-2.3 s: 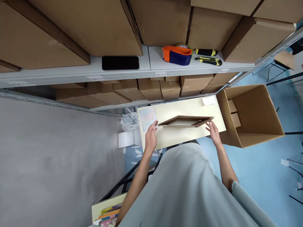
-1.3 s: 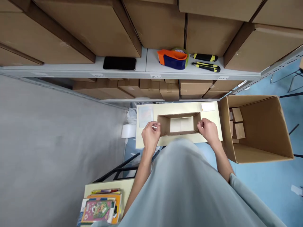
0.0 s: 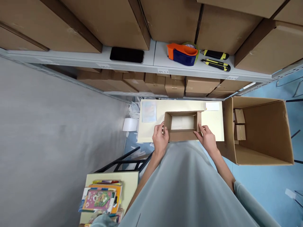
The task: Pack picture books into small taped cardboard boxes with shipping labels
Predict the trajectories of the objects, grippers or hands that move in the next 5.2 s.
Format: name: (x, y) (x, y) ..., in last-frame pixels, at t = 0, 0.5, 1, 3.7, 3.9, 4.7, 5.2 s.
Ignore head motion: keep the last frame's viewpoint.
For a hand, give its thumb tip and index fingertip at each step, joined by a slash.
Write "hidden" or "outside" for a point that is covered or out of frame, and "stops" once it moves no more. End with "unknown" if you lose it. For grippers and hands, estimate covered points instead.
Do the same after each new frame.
small cardboard box: (183, 125) (185, 125) (185, 121) (195, 120) (187, 121) (183, 123) (181, 126)
left hand: (165, 128)/(165, 122) (180, 137)/(177, 125) (174, 121)/(167, 111) (180, 117)/(171, 105) (175, 118)/(168, 108) (173, 120)/(166, 111) (173, 94)/(166, 79)
right hand: (196, 131)/(197, 124) (193, 121)/(192, 117) (197, 122)/(205, 109) (216, 120)/(211, 111) (204, 119)/(200, 113) unknown

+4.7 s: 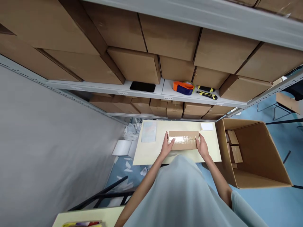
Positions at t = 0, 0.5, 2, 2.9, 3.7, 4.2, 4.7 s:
orange and blue tape dispenser: (183, 88) (183, 88) (186, 127) (190, 144) (189, 152) (189, 146) (186, 137)
left hand: (174, 137)/(167, 130) (176, 114)/(172, 103) (179, 139)/(179, 132) (178, 139)/(179, 135) (177, 145)/(178, 148) (165, 141)/(166, 143) (166, 138)/(167, 140)

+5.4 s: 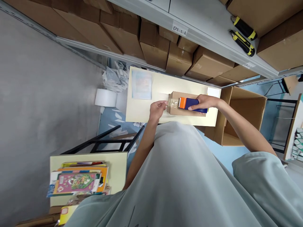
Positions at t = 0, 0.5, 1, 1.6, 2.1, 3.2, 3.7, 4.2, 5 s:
small cardboard box: (187, 104) (187, 104) (189, 105) (190, 107) (189, 107) (186, 101) (187, 103) (183, 103) (180, 103)
orange and blue tape dispenser: (193, 105) (192, 105) (193, 107) (199, 109) (202, 109) (222, 106) (230, 112) (225, 112) (215, 110)
left hand: (168, 101)/(168, 103) (170, 102)/(170, 103) (180, 115)/(174, 99) (186, 117)/(181, 93) (185, 117)/(186, 94) (184, 112)/(184, 88) (185, 112)/(186, 92) (187, 112)/(185, 93) (189, 112)/(184, 93)
right hand: (187, 112)/(198, 110) (186, 113)/(196, 110) (185, 114)/(195, 112) (188, 114)/(199, 114) (191, 114)/(197, 113) (212, 110)/(217, 111) (226, 116)/(230, 118) (220, 116)/(223, 116) (209, 113)/(211, 111)

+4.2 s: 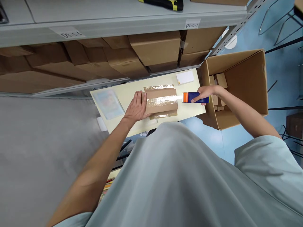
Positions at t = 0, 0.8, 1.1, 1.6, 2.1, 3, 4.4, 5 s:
orange and blue tape dispenser: (196, 98) (194, 96) (192, 101) (182, 85) outside outside stops
left hand: (157, 113)/(146, 94) (159, 112)/(146, 94) (162, 112)/(147, 93) (177, 112)/(176, 93) (107, 48)/outside (138, 107)/(126, 95) (151, 101)/(138, 99) (151, 98)/(136, 95)
right hand: (190, 104)/(199, 102) (188, 102)/(190, 99) (189, 105)/(193, 103) (182, 95)/(181, 89) outside (170, 74)/(171, 65) (172, 97)/(175, 90) (163, 93)/(178, 86)

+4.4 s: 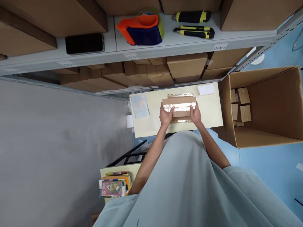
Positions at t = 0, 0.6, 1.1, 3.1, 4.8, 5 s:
small cardboard box: (179, 108) (180, 108) (178, 110) (173, 106) (180, 110) (180, 110)
left hand: (173, 107)/(163, 104) (174, 104)/(162, 101) (165, 102)/(167, 105) (150, 110)/(156, 110) (130, 113)/(132, 112) (128, 112)/(129, 110)
right hand: (192, 106)/(195, 100) (185, 102)/(199, 97) unknown

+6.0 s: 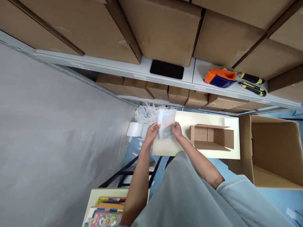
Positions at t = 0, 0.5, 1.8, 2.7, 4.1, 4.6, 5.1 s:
small cardboard box: (211, 137) (211, 137) (211, 137) (211, 137) (206, 132) (205, 132) (201, 134)
picture book in translucent sleeve: (166, 124) (200, 140) (237, 144) (228, 135) (213, 137) (213, 140) (213, 140)
left hand: (161, 124)/(162, 125) (192, 140)/(190, 137) (232, 152)/(225, 143) (221, 139)/(214, 134) (195, 140)/(193, 134) (194, 141)/(193, 134) (202, 149)/(199, 140)
right hand: (169, 123)/(169, 123) (210, 141)/(207, 139) (238, 152)/(229, 151) (232, 140)/(229, 133) (221, 136)/(216, 132) (230, 143)/(228, 142) (215, 151)/(215, 143)

